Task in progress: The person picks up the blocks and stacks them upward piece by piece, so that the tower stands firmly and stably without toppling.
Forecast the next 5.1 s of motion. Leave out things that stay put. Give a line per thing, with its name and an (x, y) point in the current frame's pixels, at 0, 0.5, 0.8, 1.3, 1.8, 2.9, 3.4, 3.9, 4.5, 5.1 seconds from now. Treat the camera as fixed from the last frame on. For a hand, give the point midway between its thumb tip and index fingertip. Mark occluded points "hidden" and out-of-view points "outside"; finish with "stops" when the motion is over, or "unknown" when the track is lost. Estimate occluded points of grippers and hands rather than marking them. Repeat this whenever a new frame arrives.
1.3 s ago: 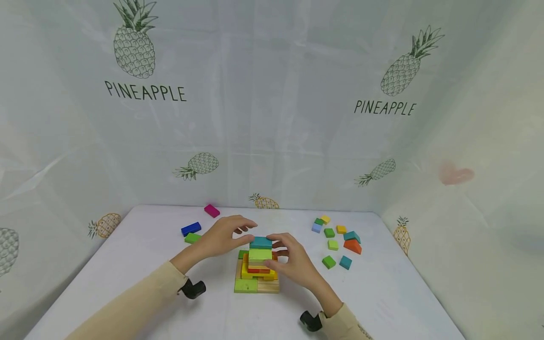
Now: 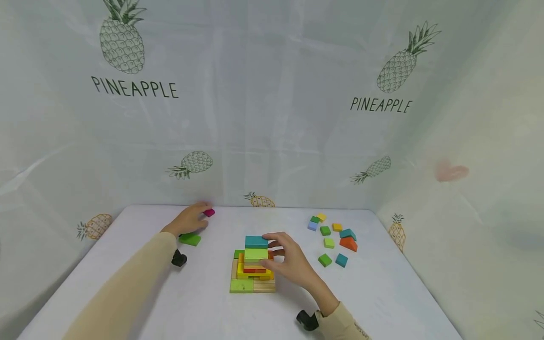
magenta rectangular block: (208, 212) (212, 216) (214, 222) (226, 221) (242, 233) (256, 252) stops
left hand: (208, 217) (209, 221) (212, 225) (224, 225) (241, 237) (254, 254) (251, 247) stops
right hand: (261, 253) (260, 253) (261, 253) (260, 253) (260, 253) (260, 253) (260, 253) (260, 253) (276, 250) (324, 263)

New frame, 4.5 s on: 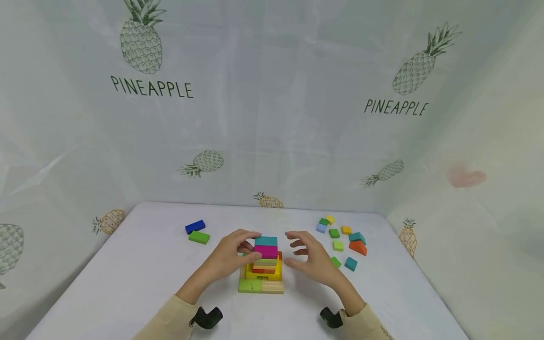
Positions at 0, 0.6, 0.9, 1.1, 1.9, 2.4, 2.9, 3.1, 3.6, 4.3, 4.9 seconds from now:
green square block: (336, 262) (336, 262) (333, 263) (331, 264) (294, 240) (268, 238) (267, 239) (264, 238) stops
right hand: (286, 251) (334, 265) (334, 268) (333, 270) (294, 245) (267, 242) (269, 243) (266, 242) (263, 242) (285, 240) (351, 265)

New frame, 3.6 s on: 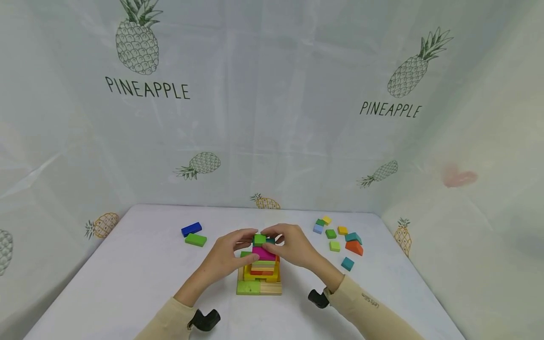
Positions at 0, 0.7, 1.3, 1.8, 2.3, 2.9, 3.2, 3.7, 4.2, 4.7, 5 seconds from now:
teal square block: (347, 263) (347, 263) (347, 263) (347, 263) (317, 253) (273, 240) stops
right hand: (261, 243) (283, 241) (347, 264) (351, 269) (320, 257) (274, 243) (271, 244) (271, 243) (316, 238) (334, 247) (336, 250)

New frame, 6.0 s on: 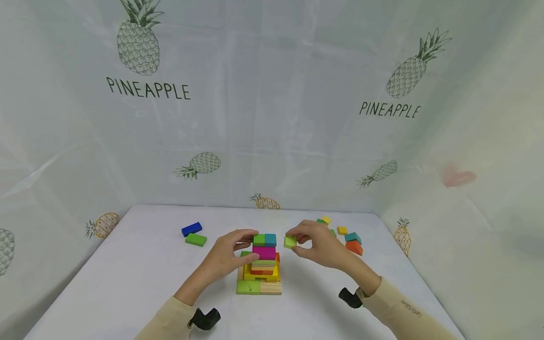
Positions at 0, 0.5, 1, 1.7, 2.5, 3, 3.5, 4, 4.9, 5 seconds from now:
lime square block: (291, 242) (271, 250) (269, 251) (260, 250) stops
light blue square block: (318, 228) (318, 228) (318, 228) (318, 228) (318, 228) (318, 228) (318, 230) (315, 237) (283, 247) (279, 250)
right hand: (291, 247) (271, 256) (271, 260) (263, 258) (285, 241) (319, 232) (319, 234) (318, 241) (284, 252) (281, 254)

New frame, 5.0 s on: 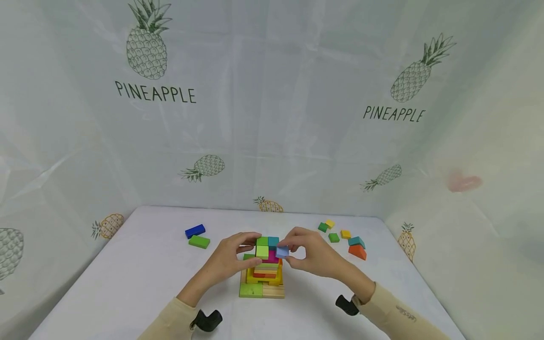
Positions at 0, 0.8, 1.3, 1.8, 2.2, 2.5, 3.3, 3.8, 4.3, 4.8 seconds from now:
green square block: (334, 237) (334, 237) (334, 237) (334, 237) (334, 238) (330, 240) (279, 234) (266, 239) stops
right hand: (284, 257) (276, 261) (291, 246) (332, 240) (335, 243) (335, 245) (280, 238) (267, 243) stops

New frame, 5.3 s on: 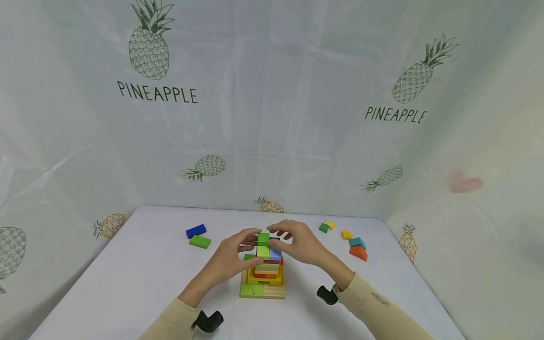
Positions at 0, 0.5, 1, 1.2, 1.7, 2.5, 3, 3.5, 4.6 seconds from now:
dark green square block: (324, 228) (324, 228) (324, 228) (323, 230) (321, 238) (282, 236) (275, 239) stops
right hand: (271, 240) (319, 230) (325, 231) (324, 233) (322, 240) (281, 241) (273, 244) (279, 236) (330, 229)

